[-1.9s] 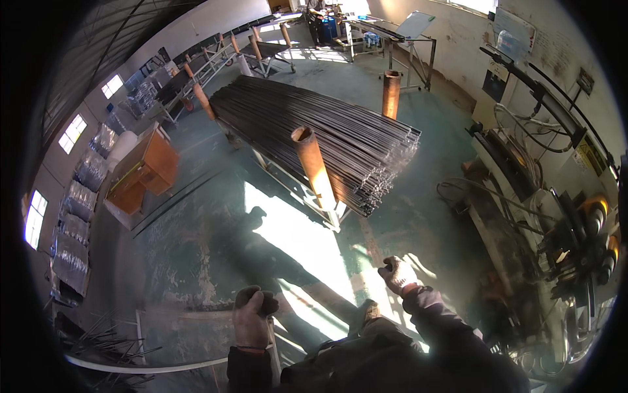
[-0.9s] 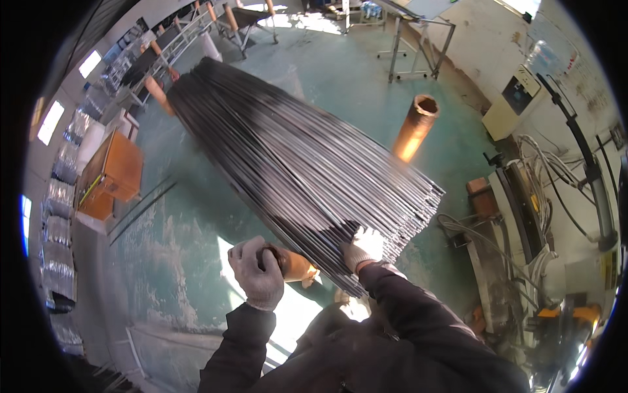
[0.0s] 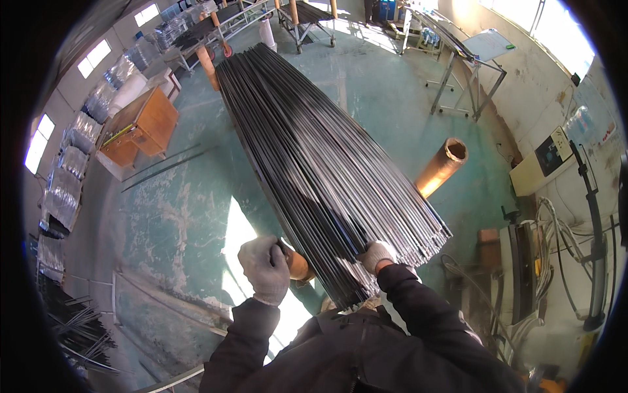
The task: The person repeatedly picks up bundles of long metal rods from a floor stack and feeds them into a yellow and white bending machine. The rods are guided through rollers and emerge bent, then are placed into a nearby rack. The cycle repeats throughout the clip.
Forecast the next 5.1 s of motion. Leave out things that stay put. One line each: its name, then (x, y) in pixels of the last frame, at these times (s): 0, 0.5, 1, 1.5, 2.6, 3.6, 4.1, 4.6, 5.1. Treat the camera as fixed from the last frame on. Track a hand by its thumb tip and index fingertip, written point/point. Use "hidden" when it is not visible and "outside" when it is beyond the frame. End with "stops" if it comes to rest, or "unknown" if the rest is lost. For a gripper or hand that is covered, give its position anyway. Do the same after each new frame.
bundle of long dark metal rods: (297, 167) (333, 197) (339, 245) (461, 388) outside outside outside hidden hidden
left hand: (276, 248)/(276, 241) (350, 260)/(348, 256) (361, 251)/(361, 256) (492, 288)/(491, 279) (550, 321)/(548, 324) (544, 307)/(537, 314) (542, 335)/(537, 346) (544, 255)/(545, 263) (538, 202)/(537, 200)
right hand: (356, 257)/(365, 252) (400, 303)/(409, 302) outside outside outside outside outside outside (453, 389)/(446, 389)

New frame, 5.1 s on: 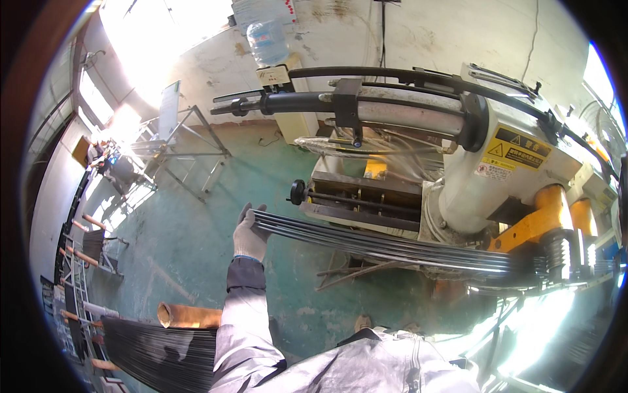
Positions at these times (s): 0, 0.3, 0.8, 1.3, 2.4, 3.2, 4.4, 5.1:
bundle of long dark metal rods: (575, 268) (572, 270) (553, 287) (534, 294) (537, 262) (570, 277) (564, 266) (563, 261)
left hand: (244, 212)/(248, 204) (240, 215)/(249, 207) (257, 247)/(272, 236) (391, 282)/(390, 274) (367, 217)/(391, 225) (583, 118)/(570, 97) (591, 142)/(592, 134) (593, 140)/(587, 132)
right hand: (450, 334)/(447, 339) (467, 352)/(464, 357) (474, 329)/(471, 332) (492, 316)/(489, 318) (547, 264)/(547, 257) (563, 254)/(563, 247) (564, 249)/(560, 241) (557, 248)/(556, 241)

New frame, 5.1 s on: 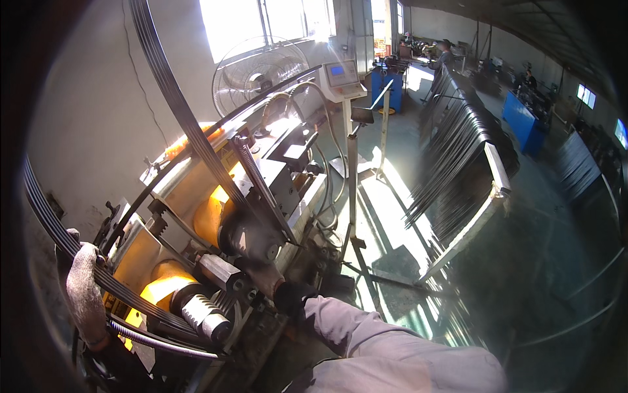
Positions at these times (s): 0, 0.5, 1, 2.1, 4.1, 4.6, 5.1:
bundle of long dark metal rods: (232, 289) (241, 297) (235, 297) (302, 346) hidden hidden hidden
left hand: (83, 265)/(89, 252) (98, 281)/(93, 260) (98, 280)/(95, 263) outside (567, 370)/(564, 372) unknown
right hand: (238, 267)/(236, 260) (253, 278)/(245, 271) (249, 281)/(244, 268) (296, 292)/(290, 289) unknown

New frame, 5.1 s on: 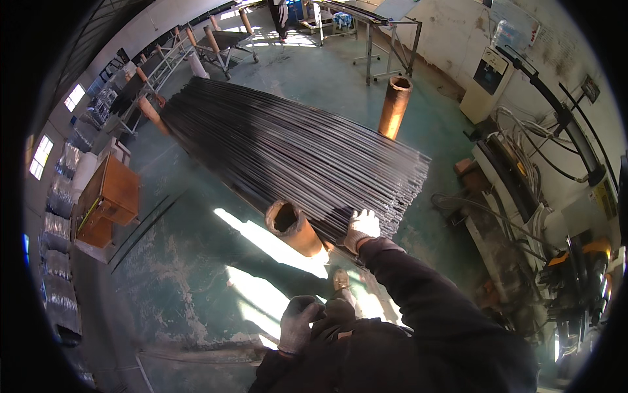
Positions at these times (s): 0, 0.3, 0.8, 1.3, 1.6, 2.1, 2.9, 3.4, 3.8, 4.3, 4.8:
bundle of long dark metal rods: hidden hidden (271, 154) (309, 177) (356, 201) (478, 250) (583, 297) (581, 297) (578, 298) (572, 299) (572, 304)
left hand: (314, 305)/(314, 301) (330, 258)/(326, 251) (344, 234)/(342, 236) (341, 201)/(349, 202) (365, 193)/(368, 196) (415, 134)/(418, 141) (550, 163)/(549, 168) (555, 191)/(546, 201) (539, 161)/(538, 169) (542, 189)/(539, 195) (546, 188)/(545, 194)
right hand: (342, 241)/(358, 215) (347, 239)/(354, 232) (350, 214)/(361, 213) (466, 262)/(472, 259) (513, 291)/(515, 291) (529, 334)/(531, 330) (578, 318)/(579, 318) (573, 305)/(572, 305) (580, 308)/(578, 304) (575, 312)/(571, 304) (564, 326)/(555, 325)

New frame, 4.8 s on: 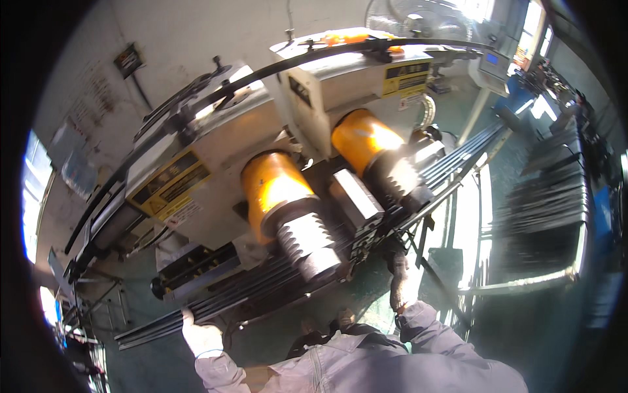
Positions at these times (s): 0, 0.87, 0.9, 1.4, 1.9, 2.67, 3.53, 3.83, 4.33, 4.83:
bundle of long dark metal rods: (365, 228) (371, 221) (369, 223) (411, 204) (414, 226) (367, 223) (352, 224) (359, 226) (369, 235) (370, 236)
left hand: (185, 306)/(193, 299) (123, 338)/(124, 331) (122, 338)/(123, 331) (117, 343)/(125, 335) (209, 338)/(212, 328) (190, 321)/(199, 315) (122, 315)/(131, 319) (78, 263)/(84, 248) (124, 134)/(117, 116) (190, 87)/(183, 67)
right hand: (399, 254)/(391, 256) (383, 330)/(390, 327) (378, 332)/(386, 330) (374, 327)/(373, 336) (380, 290)/(379, 287) (375, 268)/(374, 266) (372, 205)/(362, 203) (366, 203)/(359, 197) (369, 198)/(360, 188) (369, 197)/(365, 185)

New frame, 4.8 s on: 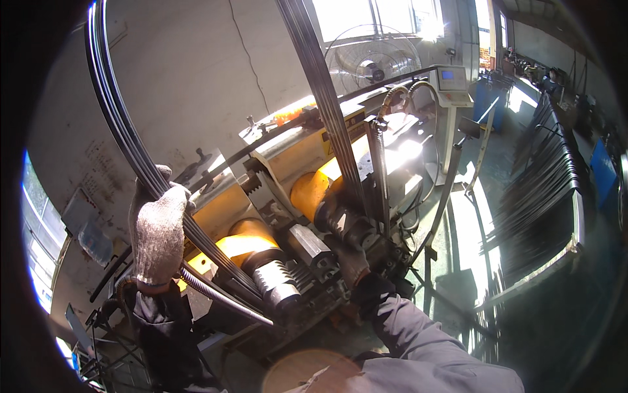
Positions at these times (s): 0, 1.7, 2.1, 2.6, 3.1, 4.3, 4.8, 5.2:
bundle of long dark metal rods: (319, 270) (315, 275) (329, 267) (326, 261) (333, 277) hidden hidden hidden
left hand: (175, 189)/(170, 176) (173, 217)/(175, 199) (184, 224)/(192, 208) (186, 216)/(189, 210) (185, 234)/(183, 230) unknown
right hand: (329, 242)/(327, 233) (332, 257)/(330, 248) (335, 260)/(331, 260) (328, 260)/(327, 262) (328, 264)/(325, 265) unknown

